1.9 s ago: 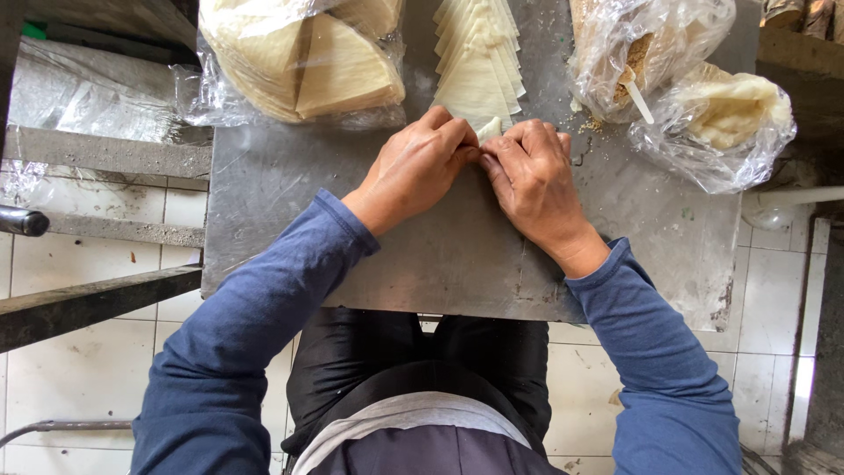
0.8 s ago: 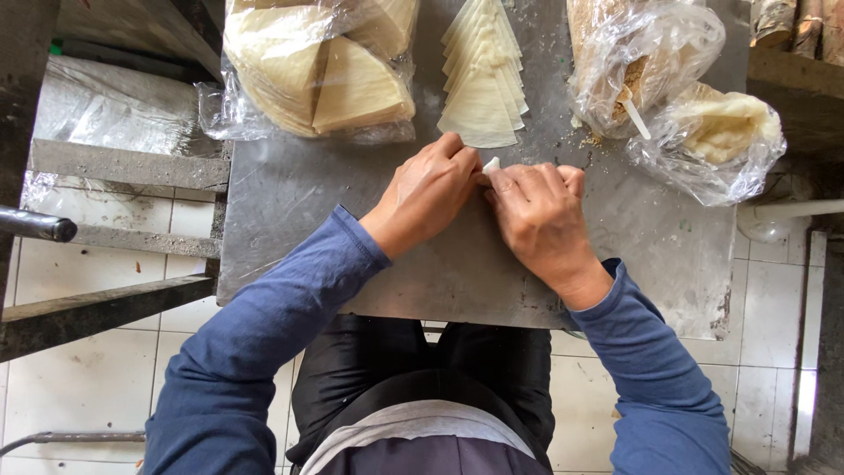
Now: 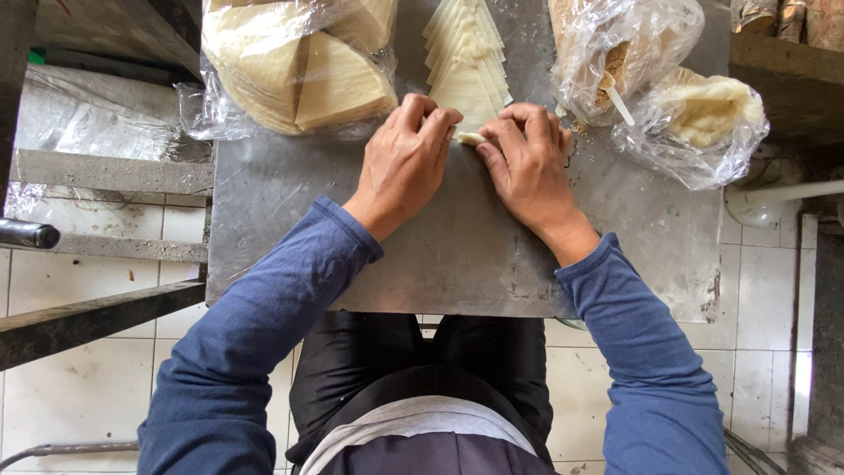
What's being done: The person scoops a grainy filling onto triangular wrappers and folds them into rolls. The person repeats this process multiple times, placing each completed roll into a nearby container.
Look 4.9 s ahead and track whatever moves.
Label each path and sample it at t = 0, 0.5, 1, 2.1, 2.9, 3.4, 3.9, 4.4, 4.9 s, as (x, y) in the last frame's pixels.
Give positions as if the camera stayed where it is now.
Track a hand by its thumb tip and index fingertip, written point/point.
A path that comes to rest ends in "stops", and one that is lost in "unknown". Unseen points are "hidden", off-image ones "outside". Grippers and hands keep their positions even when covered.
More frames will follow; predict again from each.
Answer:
thin triangular pastry wrapper: (470, 137) (840, 360) hidden hidden hidden hidden hidden hidden hidden
left hand: (451, 130)/(453, 117) (446, 131)/(454, 119) (453, 129)/(459, 117) (456, 137)/(457, 128) (453, 142)/(455, 130) (439, 137)/(426, 121) (437, 122)/(428, 119) (449, 112)/(436, 99) (452, 112)/(457, 98)
right hand: (478, 145)/(483, 127) (842, 359)/(840, 354) (672, 304)/(674, 302) (499, 416)/(509, 411) (524, 383)/(528, 379) (806, 377)/(815, 377) (498, 151)/(501, 130) (493, 140)/(505, 123) (494, 132)/(503, 117)

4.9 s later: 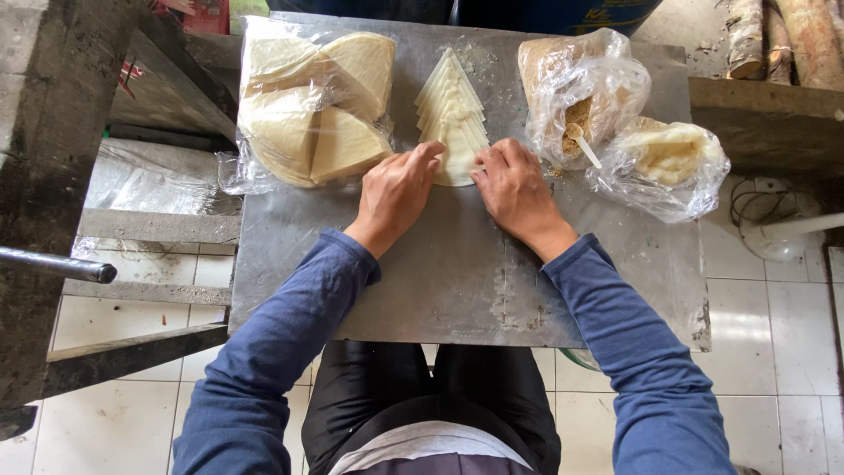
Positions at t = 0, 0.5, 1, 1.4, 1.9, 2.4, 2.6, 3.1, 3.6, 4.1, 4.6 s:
thin triangular pastry wrapper: (458, 160) (458, 160) (458, 160) (458, 160) (453, 159) (469, 113) (487, 70) (461, 174) (465, 182) (462, 198) (476, 197)
left hand: (435, 162)/(439, 150) (446, 176)/(437, 144) (435, 162)/(431, 141) (433, 158)/(424, 137) (423, 153)/(423, 137) (421, 156)/(419, 139) (421, 157)/(419, 140) (431, 168)/(428, 157) (440, 172)/(435, 162) (449, 186)/(439, 170) (451, 200)/(447, 177)
right hand: (474, 175)/(481, 163) (486, 167)/(493, 159) (581, 144)/(594, 134) (450, 168)/(456, 149) (448, 188)/(459, 165) (480, 86)/(485, 85) (499, 43)/(504, 40) (459, 206)/(454, 192) (457, 217)/(453, 206) (475, 197)/(480, 177) (571, 151)/(584, 145)

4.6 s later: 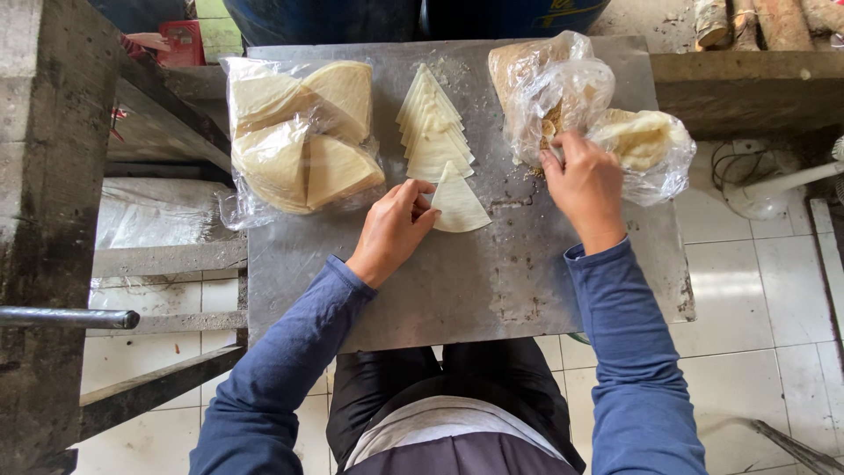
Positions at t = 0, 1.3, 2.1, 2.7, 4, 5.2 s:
small white plastic spoon: (554, 140) (573, 144) (464, 206) (471, 200) (551, 138) (551, 138)
left hand: (435, 211)/(429, 190) (437, 216)/(429, 195) (431, 212)/(422, 193) (431, 210)/(426, 193) (434, 216)/(434, 198) (439, 226)/(445, 214)
right hand: (545, 151)/(557, 144) (586, 146)/(583, 145) (482, 211)/(480, 204) (497, 213)/(491, 202) (483, 219)/(472, 211) (471, 218)/(468, 207)

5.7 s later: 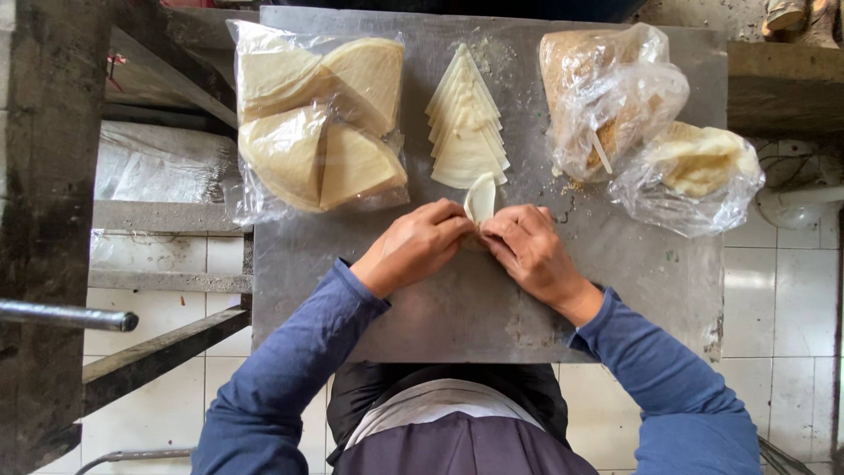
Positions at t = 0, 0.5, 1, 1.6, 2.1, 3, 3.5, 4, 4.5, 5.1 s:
thin triangular pastry wrapper: (480, 207) (479, 204) (475, 204) (473, 198) (475, 197) stops
left hand: (459, 242)/(473, 226) (457, 243)/(471, 222) (454, 244)/(467, 220) (449, 241)/(469, 213) (447, 237)/(469, 211) (458, 222)/(469, 199) stops
right hand: (485, 240)/(486, 228) (484, 253)/(483, 227) (484, 257)/(477, 224) (481, 238)/(474, 212) (487, 231)/(479, 207) (486, 224)/(479, 201) stops

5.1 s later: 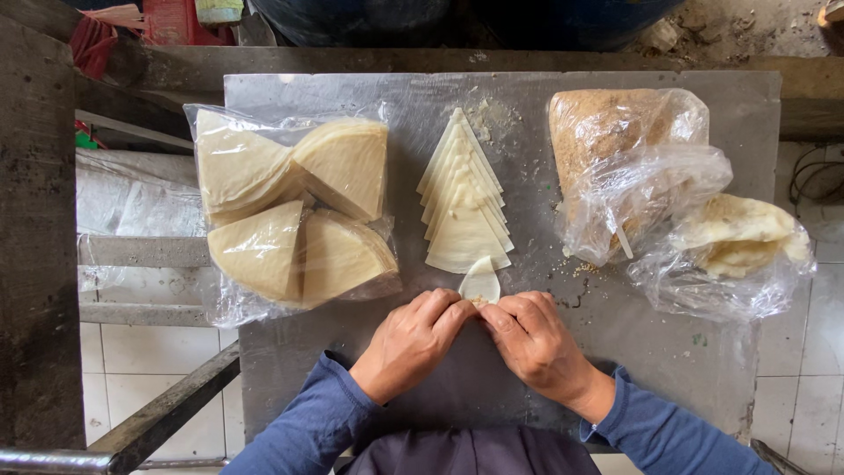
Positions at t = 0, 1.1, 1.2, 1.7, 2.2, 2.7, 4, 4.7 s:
thin triangular pastry wrapper: (480, 286) (481, 289) (481, 289) (479, 296) (476, 313) (479, 320) (476, 329) (478, 335)
left hand: (455, 325)/(470, 303) (456, 330)/(469, 307) (456, 330)/(469, 308) (466, 333)/(467, 321) (465, 343)/(461, 335) (464, 341)/(457, 331) (459, 349)/(458, 340) (463, 355)/(457, 343)
right hand: (494, 322)/(484, 303) (495, 327)/(484, 309) (495, 325)/(483, 309) (491, 329)/(482, 317) (480, 342)/(483, 337) (483, 354)/(478, 347) (484, 358)/(485, 352) (482, 359)/(487, 350)

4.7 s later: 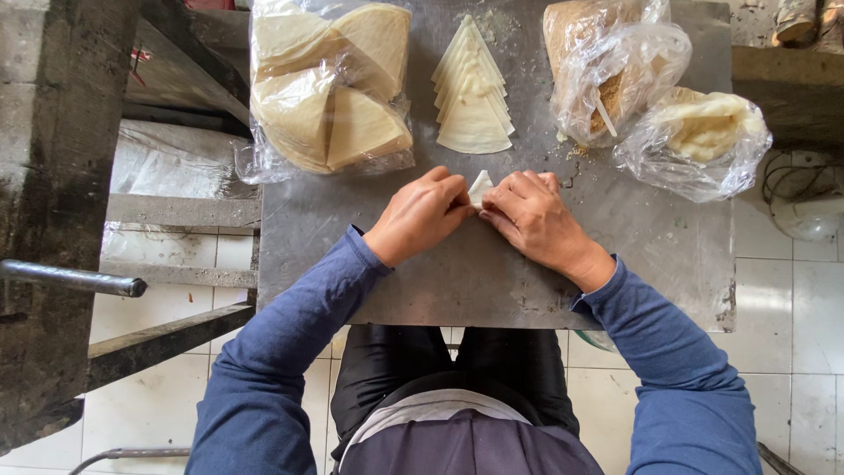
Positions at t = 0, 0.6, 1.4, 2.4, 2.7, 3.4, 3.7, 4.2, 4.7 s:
thin triangular pastry wrapper: (480, 191) (482, 190) (482, 191) (483, 180) (697, 194) hidden hidden hidden hidden
thin triangular pastry wrapper: (472, 127) (472, 127) (472, 127) (472, 127) (472, 127) (472, 127) (472, 127) (472, 127) (476, 73)
left hand: (467, 212)/(461, 202) (468, 198)/(465, 192) (468, 203)/(463, 196) (474, 187)/(473, 173) (453, 171)/(450, 158) (439, 170)/(434, 155) (437, 163)/(430, 151) (437, 146)/(429, 145) (441, 147)/(433, 138)
right hand: (484, 217)/(488, 203) (486, 207)/(486, 194) (485, 204)/(488, 195) (487, 185)/(491, 173) (689, 216)/(699, 207) (666, 335)/(688, 339) (727, 361)/(736, 354) (490, 199)/(502, 167) (486, 53)/(487, 50)

